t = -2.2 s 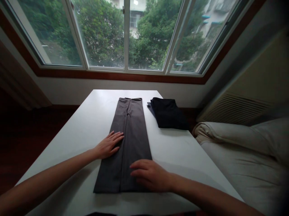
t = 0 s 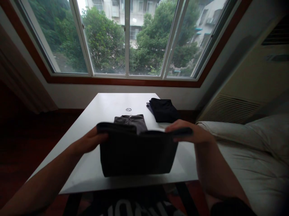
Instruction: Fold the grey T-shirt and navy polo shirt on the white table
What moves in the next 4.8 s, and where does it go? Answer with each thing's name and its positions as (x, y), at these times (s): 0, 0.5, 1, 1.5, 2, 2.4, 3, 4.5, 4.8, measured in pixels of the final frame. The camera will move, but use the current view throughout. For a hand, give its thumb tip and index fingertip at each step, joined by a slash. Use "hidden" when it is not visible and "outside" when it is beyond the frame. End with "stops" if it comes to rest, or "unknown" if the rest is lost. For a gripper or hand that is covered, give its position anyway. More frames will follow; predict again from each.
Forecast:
grey T-shirt: (137, 147) (132, 134) (131, 134) (131, 135) (130, 137) (130, 134) (130, 136) stops
left hand: (107, 132)/(114, 133) (116, 124)/(116, 119) (116, 137)/(117, 132) (112, 150)/(116, 143) (109, 157)/(112, 158) (126, 149)/(127, 146) (121, 155)/(122, 140) (125, 143)/(127, 136) (118, 162)/(119, 158)
right hand: (169, 138)/(167, 139) (144, 121)/(144, 119) (148, 133)/(145, 133) (152, 147)/(148, 148) (157, 154)/(154, 155) (137, 147)/(134, 142) (142, 153)/(143, 140) (142, 133)/(141, 128) (142, 161)/(139, 151)

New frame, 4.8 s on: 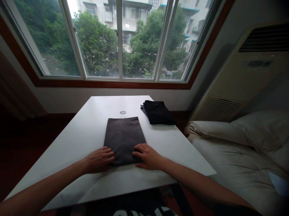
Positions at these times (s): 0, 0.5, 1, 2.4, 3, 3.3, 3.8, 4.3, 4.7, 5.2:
grey T-shirt: (125, 140) (124, 139) (131, 132) (158, 111) stops
left hand: (111, 168)/(111, 165) (109, 160)/(108, 159) (100, 127)/(102, 125) (150, 130)/(153, 123) (115, 128)/(115, 122) (116, 128)/(115, 122) (120, 133)/(119, 125) stops
right hand: (136, 166)/(133, 156) (143, 154)/(135, 150) (160, 130)/(155, 127) (171, 115)/(171, 114) (136, 120)/(135, 117) (125, 132)/(125, 126) stops

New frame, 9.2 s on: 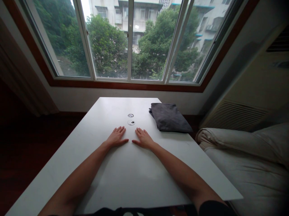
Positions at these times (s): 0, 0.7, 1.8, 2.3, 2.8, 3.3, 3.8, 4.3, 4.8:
grey T-shirt: (169, 118) (169, 118) (169, 116) (142, 109) (117, 138) (109, 140) (98, 134) (99, 124) (99, 124)
black shirt: hidden hidden hidden (175, 116) (167, 118) (165, 117) (147, 99) (123, 139) (111, 132)
navy shirt: hidden hidden hidden hidden hidden hidden (172, 114) (170, 116) (166, 117)

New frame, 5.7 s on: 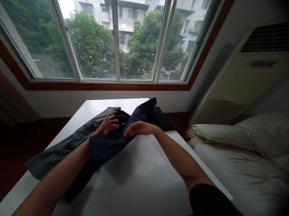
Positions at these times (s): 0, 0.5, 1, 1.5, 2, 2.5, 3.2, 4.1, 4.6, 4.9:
grey T-shirt: (75, 141) (75, 141) (75, 141) (75, 141) (75, 141) (75, 141) (75, 141) (74, 136) (58, 139) (56, 140)
black shirt: (81, 177) (81, 177) (81, 177) (81, 177) (81, 177) (81, 177) (81, 177) (65, 167) (66, 167) (55, 170)
navy shirt: (121, 135) (118, 144) (110, 139) (90, 162) (83, 157) (83, 157) hidden (84, 181) (83, 174) (83, 171)
black shirt: (162, 120) (155, 120) (155, 118) (144, 124) (121, 134) (117, 136) hidden (124, 112) (105, 110) (100, 109)
blue-grey polo shirt: hidden hidden hidden (160, 120) (158, 121) (154, 120) (105, 143) (111, 147) (98, 136) (101, 145)
left hand: (110, 117)/(116, 118) (117, 164)/(124, 156) (103, 150)/(106, 147) (102, 127)/(104, 127) (104, 154)/(112, 148) (101, 171)/(107, 157) (81, 143)/(84, 139) (84, 136)/(79, 131) (85, 147)/(79, 133) (74, 156)/(85, 139)
right hand: (133, 134)/(130, 134) (155, 116)/(157, 114) (161, 106)/(160, 106) unknown

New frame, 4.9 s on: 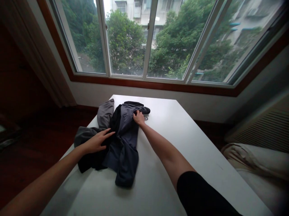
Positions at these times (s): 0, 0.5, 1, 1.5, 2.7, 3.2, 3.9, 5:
grey T-shirt: (96, 128) (95, 123) (96, 123) (95, 124) (99, 123) stops
black shirt: (94, 157) (87, 152) (94, 154) (83, 140) (99, 140) stops
navy shirt: (110, 161) (103, 165) hidden hidden hidden hidden hidden hidden
black shirt: (135, 105) (125, 102) (133, 103) (139, 104) (141, 105) stops
blue-grey polo shirt: (127, 141) (128, 139) (118, 126) (120, 124) (116, 129) (123, 129) stops
left hand: (105, 145)/(115, 132) (100, 123)/(96, 119) (124, 121)/(114, 112) (120, 117)/(114, 112) (113, 129)/(117, 119) (129, 132)/(131, 123) (143, 147)/(143, 135) (143, 148)/(143, 136)
right hand: (134, 114)/(136, 112) (130, 130)/(130, 123) (102, 149)/(107, 133) (90, 179)/(87, 167) (138, 124)/(136, 120) (152, 145)/(151, 137) (150, 147)/(151, 136) unknown

